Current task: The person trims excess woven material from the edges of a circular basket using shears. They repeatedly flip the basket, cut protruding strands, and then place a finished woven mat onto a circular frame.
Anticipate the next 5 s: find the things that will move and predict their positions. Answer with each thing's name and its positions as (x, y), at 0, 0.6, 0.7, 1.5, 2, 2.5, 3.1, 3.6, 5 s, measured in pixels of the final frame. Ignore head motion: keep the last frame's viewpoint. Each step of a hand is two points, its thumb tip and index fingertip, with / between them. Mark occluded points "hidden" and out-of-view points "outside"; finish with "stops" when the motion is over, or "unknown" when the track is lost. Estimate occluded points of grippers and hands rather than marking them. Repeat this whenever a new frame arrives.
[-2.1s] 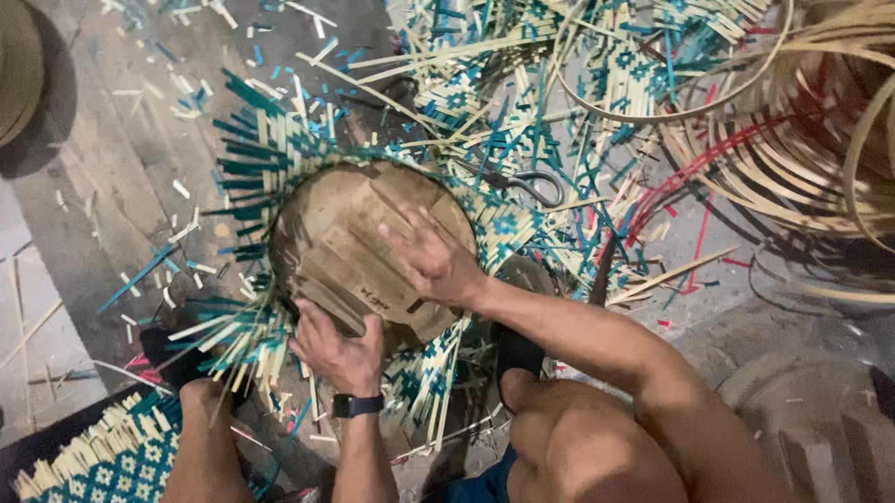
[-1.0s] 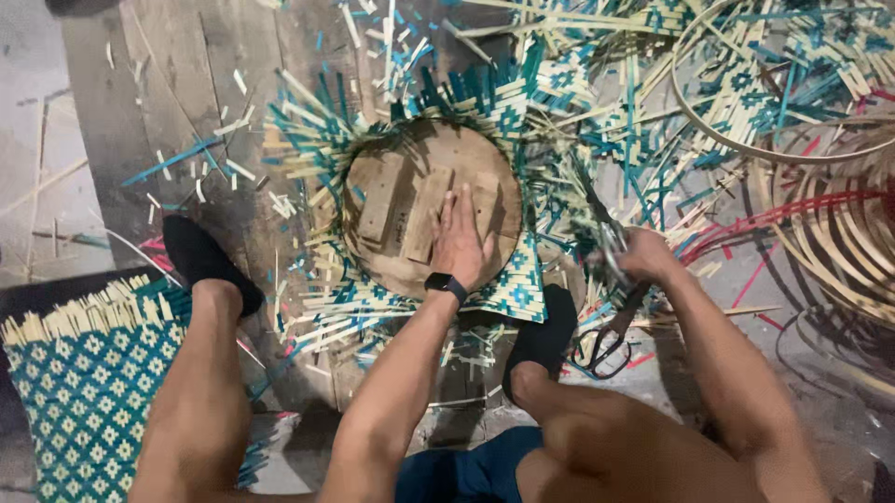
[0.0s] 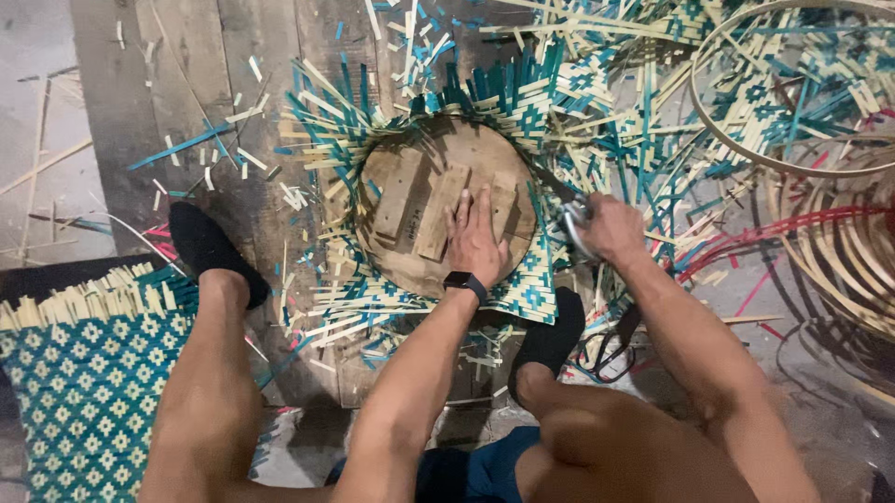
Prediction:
round wooden mold: (446, 208) (445, 211) (446, 211) (455, 217) (450, 219) (451, 225) (448, 227) (443, 234) (441, 230)
round teal woven basket: (446, 210) (445, 213) (446, 212) (455, 218) (450, 221) (451, 226) (448, 228) (443, 234) (441, 230)
gray-handled metal shears: (568, 204) (544, 178) (545, 179) (543, 170) (530, 153) (532, 166) (530, 175) (522, 163) (515, 172)
frayed woven offcut strip: hidden hidden hidden (585, 138) (575, 111) (597, 120) (587, 126) (578, 106) (549, 105)
left hand: (504, 243)/(483, 186) (491, 258)/(486, 201) (489, 258)/(485, 201) (471, 283)/(493, 233) (462, 269)/(486, 251) (454, 290)/(481, 267) (490, 182)/(408, 190) (499, 206)/(418, 185) (490, 280)/(470, 200)
right hand: (568, 217)/(586, 214) (543, 193)/(572, 179) (544, 194)/(570, 185) (545, 181)/(560, 166) (535, 170)/(564, 154) (537, 171)/(554, 150) (546, 188)/(567, 181) (541, 176)/(551, 161) (539, 176)/(555, 172)

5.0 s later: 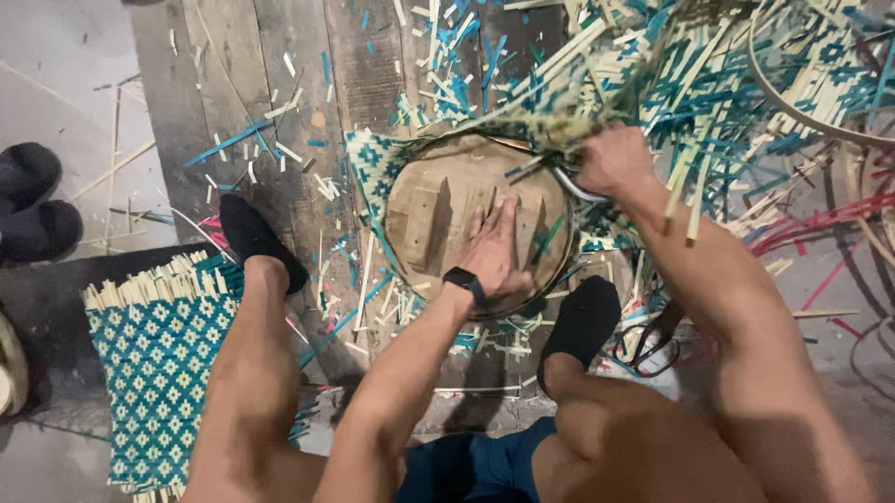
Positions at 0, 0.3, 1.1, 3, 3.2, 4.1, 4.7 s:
round wooden mold: (478, 224) (476, 224) (476, 226) (470, 236) (471, 235) (465, 233) (478, 242)
round teal woven basket: (478, 224) (476, 224) (476, 227) (470, 236) (471, 235) (465, 233) (478, 242)
gray-handled metal shears: (559, 165) (582, 169) hidden (564, 168) (577, 170) hidden (756, 230)
frayed woven offcut strip: (601, 91) (612, 110) (581, 159) (593, 211) (612, 195) (593, 186) (647, 48)
left hand: (528, 277)/(509, 194) (515, 289)/(516, 209) (498, 300)/(509, 248) (529, 213)/(451, 178) (531, 225)/(461, 175) (535, 247)/(481, 179) (535, 224)/(488, 182)
right hand: (587, 168)/(605, 163) (601, 175)/(606, 160) (617, 177)/(624, 167) (616, 139)/(592, 131) (612, 151)/(598, 137) (596, 149)/(594, 137) (737, 174)/(759, 158)

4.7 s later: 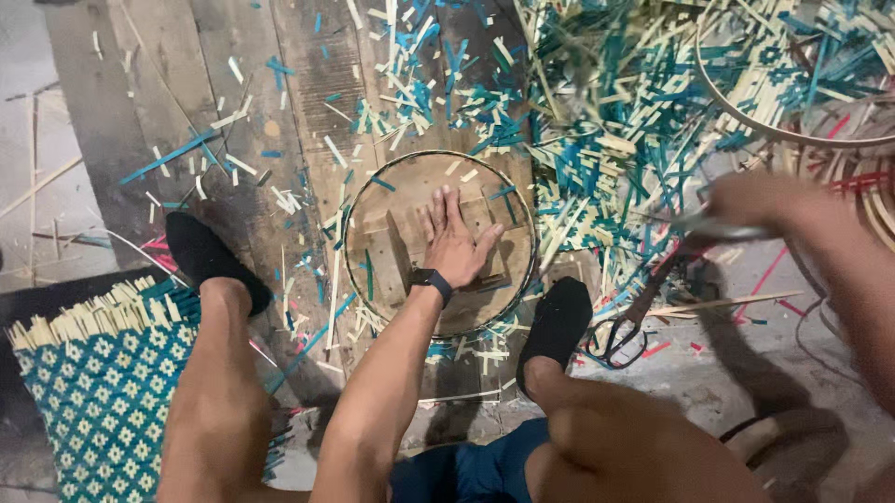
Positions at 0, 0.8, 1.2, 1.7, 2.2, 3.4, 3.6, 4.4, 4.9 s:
round wooden mold: (439, 245) (439, 245) (439, 245) (450, 250) (445, 239) (446, 204) (449, 205) (419, 201) (498, 255)
round teal woven basket: (439, 245) (439, 245) (439, 245) (450, 249) (444, 238) (437, 210) (439, 211) (353, 250) hidden
gray-handled metal shears: (699, 226) (612, 170) (597, 198) stops
left hand: (499, 230)/(449, 189) (492, 235)/(456, 194) (464, 166)/(458, 152) (472, 164)/(462, 153) (370, 196)/(364, 197) (422, 292)/(425, 297) (426, 290)/(429, 296) (372, 259)/(365, 254) (452, 289)/(415, 218)
right hand: (680, 175)/(699, 159) (593, 168)/(614, 175) (545, 225)/(561, 208) (526, 220)/(535, 217) (564, 236)/(567, 235) (532, 253)/(537, 252) (536, 250)/(546, 248) (385, 219)/(411, 183) (524, 248)/(516, 210)

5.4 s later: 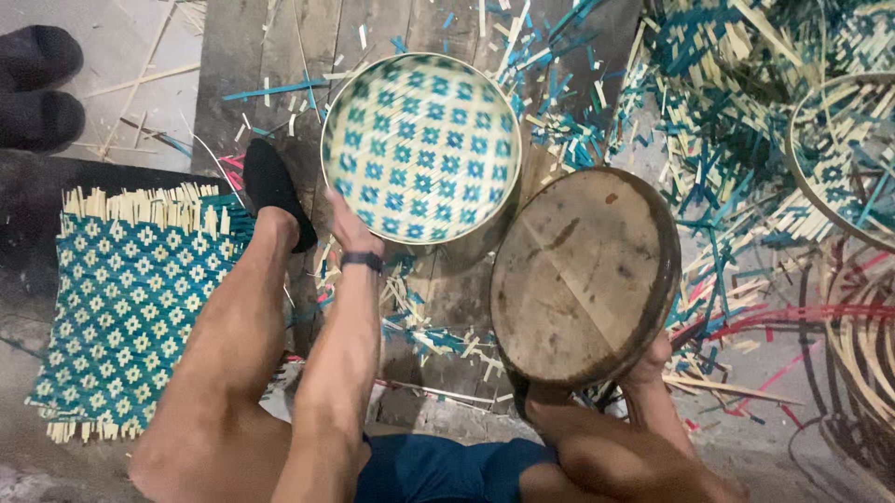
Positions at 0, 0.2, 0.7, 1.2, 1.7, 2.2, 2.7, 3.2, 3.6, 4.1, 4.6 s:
round wooden mold: (585, 277) (589, 270) (593, 282) (532, 206) (521, 201) (519, 207) (519, 207) hidden hidden hidden hidden
round teal woven basket: (421, 148) (432, 136) outside outside stops
square teal and cream woven mat: (140, 310) (140, 310) (140, 310) (140, 310) (154, 302) (103, 329) (389, 124) (498, 201) (491, 201) (521, 202) (509, 203)
left hand: (334, 185)/(356, 174) (382, 217)/(397, 205) (461, 104)/(464, 103) (237, 260)/(197, 236) (272, 303)/(239, 295) (112, 297)/(104, 306) (350, 226)/(353, 210) (463, 250)/(452, 220) (389, 223)/(375, 237) (466, 281)/(448, 289) (404, 224)/(403, 214)
right hand: (658, 317)/(630, 280) (661, 312)/(636, 277) (643, 286)/(612, 259) (634, 227)/(600, 207) (585, 265)/(562, 261) (653, 271)/(651, 275) (677, 257)/(658, 254) (616, 239)/(622, 229) (647, 267)/(695, 263) (598, 243)/(653, 227) (599, 246)/(607, 219)

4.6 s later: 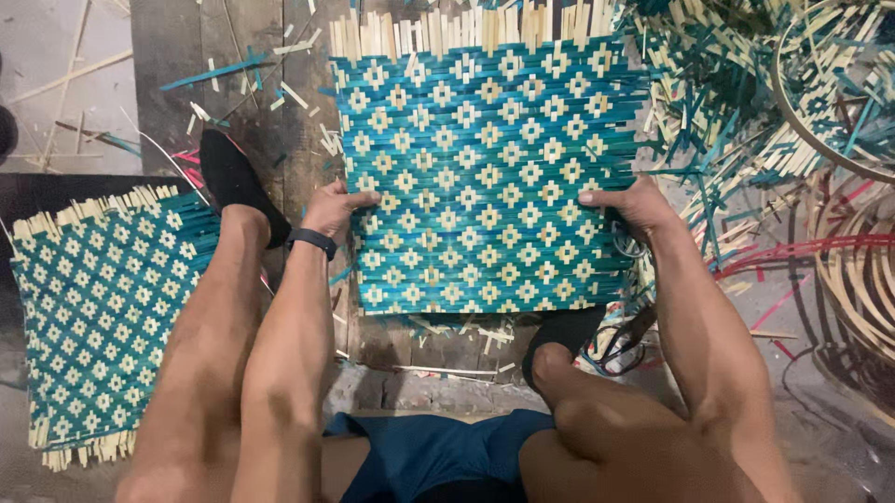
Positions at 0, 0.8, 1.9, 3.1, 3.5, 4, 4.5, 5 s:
square teal and cream woven mat: (484, 165) (503, 156) (506, 146) stops
thin bamboo hoop: (850, 87) hidden outside (511, 350) (509, 231) (527, 231) (572, 361) (571, 324)
left hand: (374, 198)/(372, 187) (465, 252)/(502, 206) (494, 232)/(495, 183) (397, 109)/(434, 201) (349, 124)/(404, 158) (358, 138)/(384, 181) (453, 141)/(459, 192) (442, 136)/(450, 186)
right hand: (583, 200)/(589, 170) (597, 183)/(611, 147) (828, 201)/(818, 196) (462, 184)/(491, 164) (610, 31)/(642, 35) (582, 55)/(642, 59) (479, 165)/(578, 133) (480, 161)/(559, 128)

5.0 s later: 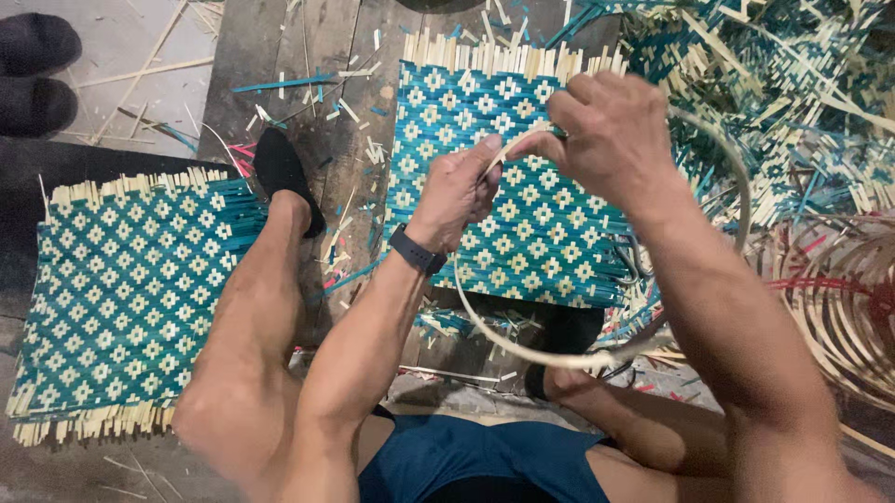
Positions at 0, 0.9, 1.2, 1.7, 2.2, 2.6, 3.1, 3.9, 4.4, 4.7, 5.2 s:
thin bamboo hoop: (601, 235) (556, 165) (565, 185) (589, 239) (591, 213) (541, 154) (520, 97) (525, 160) (504, 109) (510, 140) (513, 186)
left hand: (487, 137)/(486, 179) (429, 138)/(445, 179) (457, 143)/(474, 173) (482, 122)/(482, 165) (453, 143)/(459, 185) (393, 124)/(426, 145) (363, 129)/(391, 125) (374, 144)/(394, 154) (503, 211)/(498, 210) (389, 122)/(382, 109) (377, 144)/(383, 166)
right hand: (516, 155)/(575, 134) (701, 96)/(662, 128) (686, 97)/(661, 126) (518, 121)/(574, 128) (570, 93)/(629, 118) (690, 66)/(668, 117) (674, 130)/(636, 118) (617, 102)/(610, 88) (644, 75)/(614, 57) (664, 88)/(628, 101) (624, 102)/(622, 141)

